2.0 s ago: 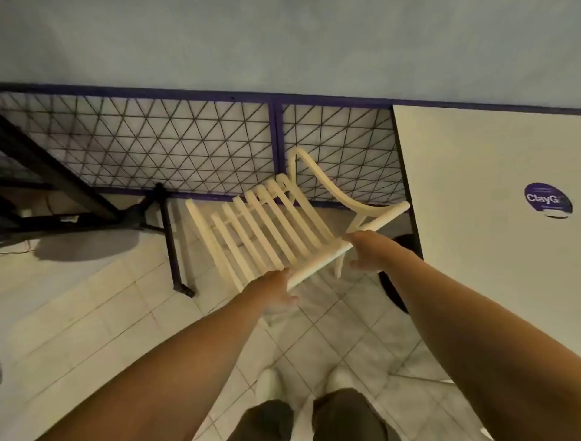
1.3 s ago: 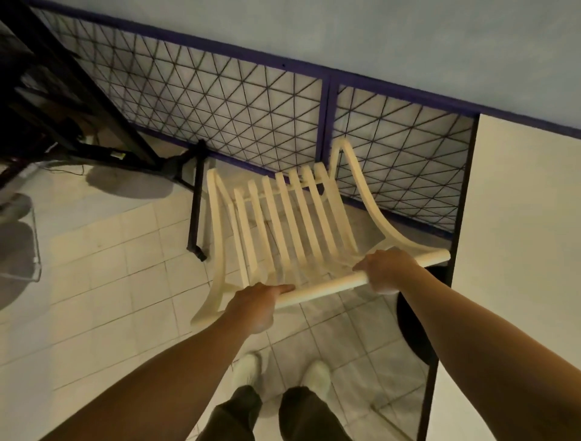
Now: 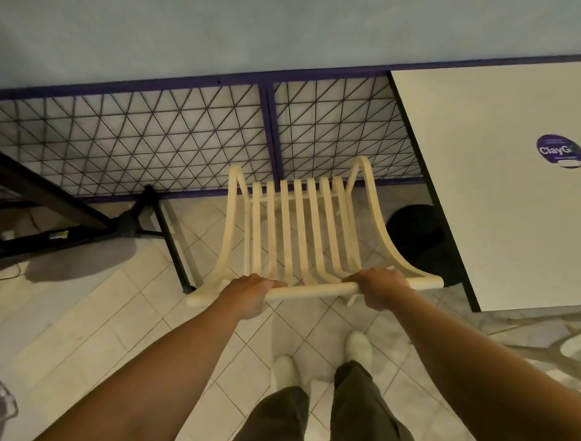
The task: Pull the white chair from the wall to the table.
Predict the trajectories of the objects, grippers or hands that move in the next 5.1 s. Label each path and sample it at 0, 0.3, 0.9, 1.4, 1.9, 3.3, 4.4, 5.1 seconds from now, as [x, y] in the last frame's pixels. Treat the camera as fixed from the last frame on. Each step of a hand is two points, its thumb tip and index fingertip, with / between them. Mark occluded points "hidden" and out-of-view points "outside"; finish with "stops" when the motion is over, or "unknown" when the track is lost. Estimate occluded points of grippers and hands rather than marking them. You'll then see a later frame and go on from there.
white slatted armchair: [304, 247] [303, 246] [307, 242] [300, 241] [286, 243] [292, 242] [272, 231] [281, 229]
left hand: [258, 298]/[288, 280] [272, 304]/[289, 282] [261, 297]/[284, 278] [251, 296]/[278, 280] [224, 266]/[252, 262] [215, 259]/[249, 257] [206, 208]/[233, 225] [210, 203]/[238, 220]
right hand: [362, 294]/[342, 280] [376, 297]/[342, 276] [370, 296]/[339, 274] [363, 297]/[333, 276] [319, 312]/[303, 283] [300, 321]/[294, 287] [242, 298]/[256, 268] [238, 291]/[254, 264]

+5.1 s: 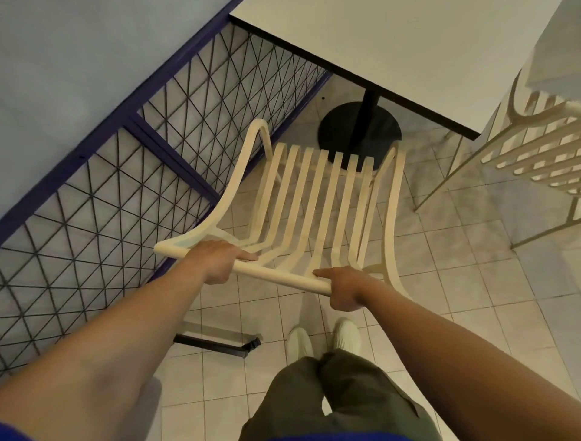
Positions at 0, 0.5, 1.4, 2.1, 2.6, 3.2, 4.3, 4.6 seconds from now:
white slatted armchair: [306, 220] [308, 219] [284, 216] [282, 215] [273, 220] [271, 222] stops
left hand: [224, 263]/[260, 251] [225, 262]/[261, 253] [164, 237]/[205, 236] [153, 236]/[198, 239] [137, 244]/[182, 244] [133, 245]/[177, 247] [131, 253]/[172, 245] [141, 272]/[172, 246]
right hand: [334, 299]/[315, 268] [348, 305]/[316, 268] [262, 302]/[250, 265] [255, 309]/[240, 268] [228, 319]/[228, 275] [224, 319]/[216, 276] [214, 320]/[216, 278] [201, 319]/[217, 277]

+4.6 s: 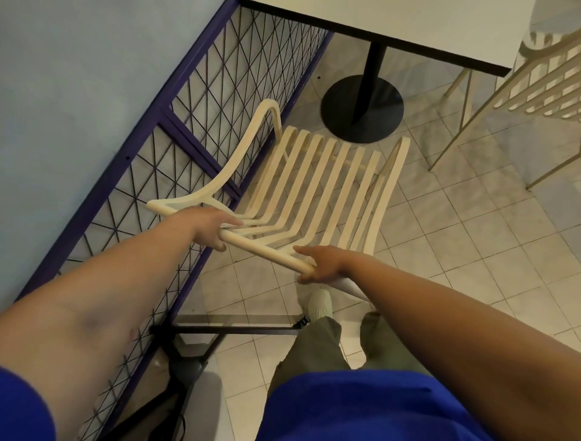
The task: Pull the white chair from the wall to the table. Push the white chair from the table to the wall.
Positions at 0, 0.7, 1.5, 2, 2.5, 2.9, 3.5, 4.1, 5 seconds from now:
white slatted armchair: [302, 200] [502, 111] stops
white slatted armchair: [545, 84] [545, 84] [545, 84] [545, 84] [545, 84] [549, 87] [529, 108] stops
left hand: [225, 249]/[244, 223] [379, 262]/[379, 242] outside outside outside outside outside outside outside
right hand: [297, 279]/[295, 243] [434, 278]/[433, 255] outside outside outside outside outside outside outside

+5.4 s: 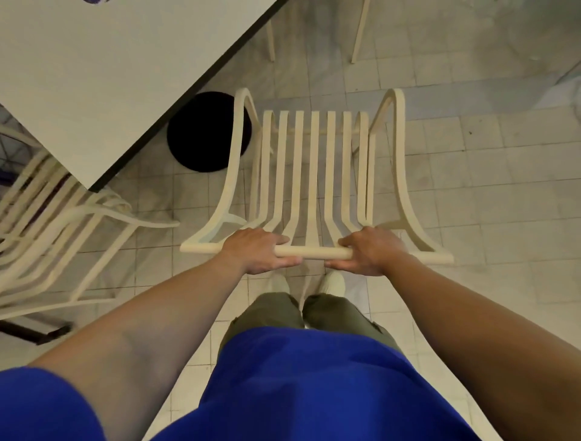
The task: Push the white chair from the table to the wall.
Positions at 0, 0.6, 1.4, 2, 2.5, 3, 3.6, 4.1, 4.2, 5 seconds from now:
left hand: [300, 260]/[289, 239] [301, 260]/[287, 243] [309, 255]/[293, 241] [343, 251]/[318, 239] [357, 243]/[329, 234] [360, 246]/[332, 240] [369, 241]/[341, 230] [391, 232]/[358, 228] [395, 230]/[360, 227] [397, 228]/[370, 223]
right hand: [327, 262]/[341, 243] [326, 263]/[337, 243] [348, 254]/[350, 239] [382, 238]/[374, 223] [393, 225]/[387, 215] [390, 232]/[374, 205] [408, 214]/[375, 210] [425, 196]/[390, 199] [426, 192]/[392, 198] [420, 203]/[396, 189]

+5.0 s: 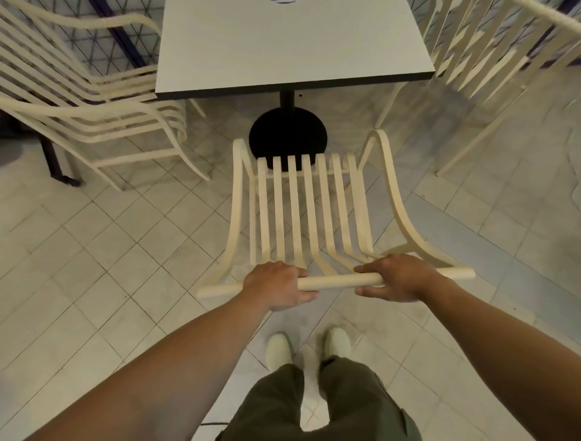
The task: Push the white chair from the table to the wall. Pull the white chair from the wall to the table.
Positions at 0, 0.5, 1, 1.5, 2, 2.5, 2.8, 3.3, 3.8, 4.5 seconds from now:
white slatted armchair: [312, 225] [310, 228] [307, 231] [307, 234] [306, 241] [305, 242] [305, 238] [304, 230] [305, 229] [299, 207]
left hand: [319, 291]/[308, 274] [324, 291]/[310, 269] [327, 299]/[312, 274] [280, 307]/[310, 281] [261, 329]/[300, 299] [259, 329]/[297, 297] [257, 323]/[295, 291] [306, 327]/[299, 285] [336, 320]/[329, 285] [474, 393]/[451, 352]
right hand: [354, 289]/[352, 268] [357, 289]/[354, 268] [367, 293]/[358, 271] [410, 294]/[364, 276] [405, 318]/[360, 292] [411, 315]/[367, 292] [408, 310]/[366, 286] [377, 312]/[361, 275] [396, 319]/[391, 281] [509, 387]/[505, 362]

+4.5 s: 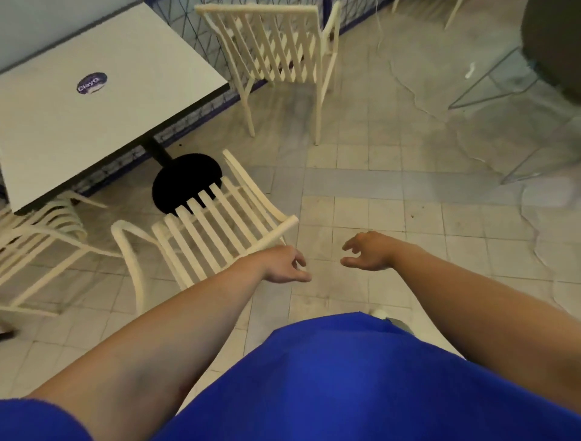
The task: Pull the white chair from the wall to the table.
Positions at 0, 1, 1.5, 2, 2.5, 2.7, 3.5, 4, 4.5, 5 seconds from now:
white slatted armchair: [277, 53] [277, 53] [277, 53] [277, 53] [285, 49] [285, 56] [286, 64] [286, 64] stops
left hand: [313, 277]/[303, 262] [365, 121]/[356, 125] [327, 69]/[316, 76] [289, 9]/[281, 14] outside outside/[228, 8] [236, 4]/[226, 26] [244, 10]/[227, 24] [270, 8]/[253, 32] [287, 12]/[275, 36]
right hand: [341, 260]/[345, 246] [395, 117]/[395, 116] [348, 54]/[345, 59] [316, 2]/[313, 8] outside outside/[281, 7] [266, 2]/[283, 21] [276, 3]/[294, 20] outside/[317, 10] outside/[330, 5]

